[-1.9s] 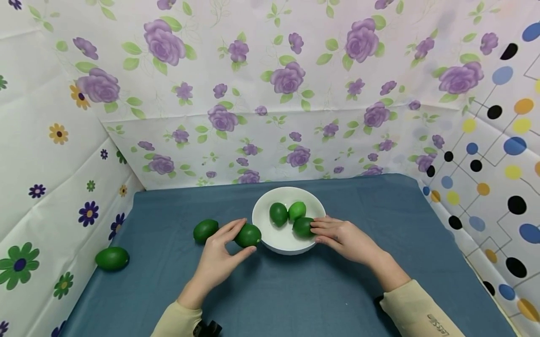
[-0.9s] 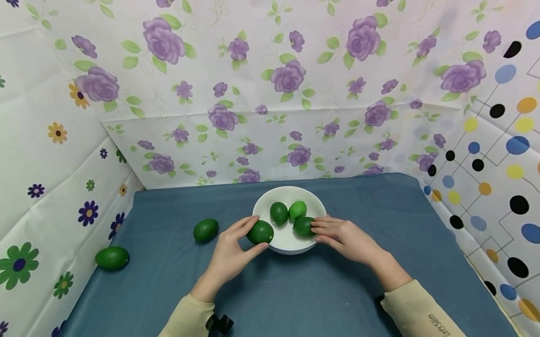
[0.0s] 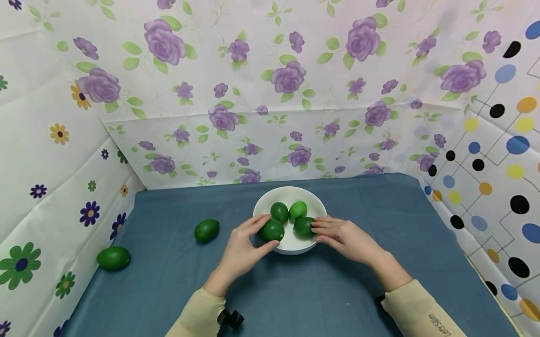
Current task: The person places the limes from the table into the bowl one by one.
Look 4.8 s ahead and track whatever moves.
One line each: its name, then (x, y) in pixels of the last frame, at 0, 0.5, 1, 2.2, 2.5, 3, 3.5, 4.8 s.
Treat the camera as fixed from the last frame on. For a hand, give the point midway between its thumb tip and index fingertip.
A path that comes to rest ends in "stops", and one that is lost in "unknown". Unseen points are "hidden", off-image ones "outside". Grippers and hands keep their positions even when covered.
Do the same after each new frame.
dark green lime: (271, 230) (277, 231) (281, 229) (285, 231) stops
left hand: (273, 227) (279, 228) (284, 226) (287, 228) stops

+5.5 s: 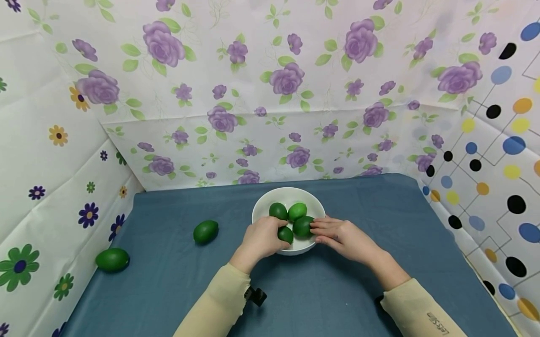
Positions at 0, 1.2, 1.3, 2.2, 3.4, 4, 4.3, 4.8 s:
left hand: (287, 233) (282, 223) (280, 222) (230, 236) (205, 232) (203, 228) stops

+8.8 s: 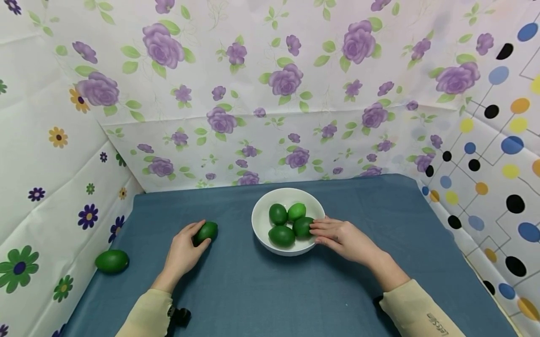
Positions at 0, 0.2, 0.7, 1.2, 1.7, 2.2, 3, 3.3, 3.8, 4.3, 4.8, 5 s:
dark green lime: (206, 232) (206, 232) (206, 232) (205, 231) (205, 231) (206, 232) (219, 227) (222, 227) (228, 226) (233, 225) (242, 224) (246, 224)

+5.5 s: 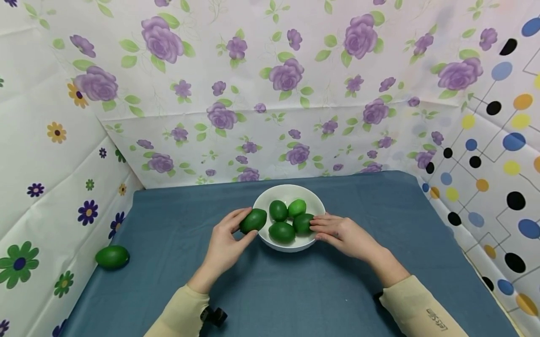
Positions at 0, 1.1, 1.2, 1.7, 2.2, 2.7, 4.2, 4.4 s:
dark green lime: (253, 221) (278, 218) (279, 218) (284, 217) (287, 215) stops
left hand: (252, 218) (277, 215) (278, 215) (283, 213) (285, 211) (284, 211) (275, 211) (271, 212)

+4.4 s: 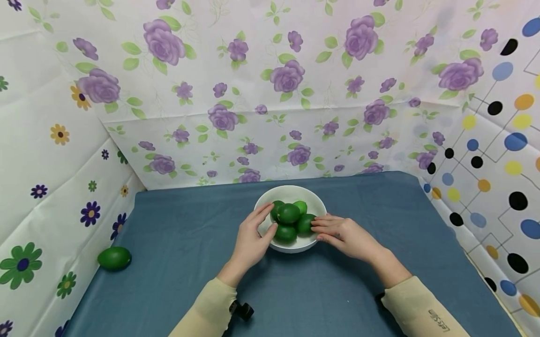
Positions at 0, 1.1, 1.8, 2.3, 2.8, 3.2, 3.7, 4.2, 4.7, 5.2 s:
left hand: (272, 212) (229, 229) (198, 233) (170, 234) (152, 234) (139, 235) (131, 236) (129, 238) (129, 238) (130, 242)

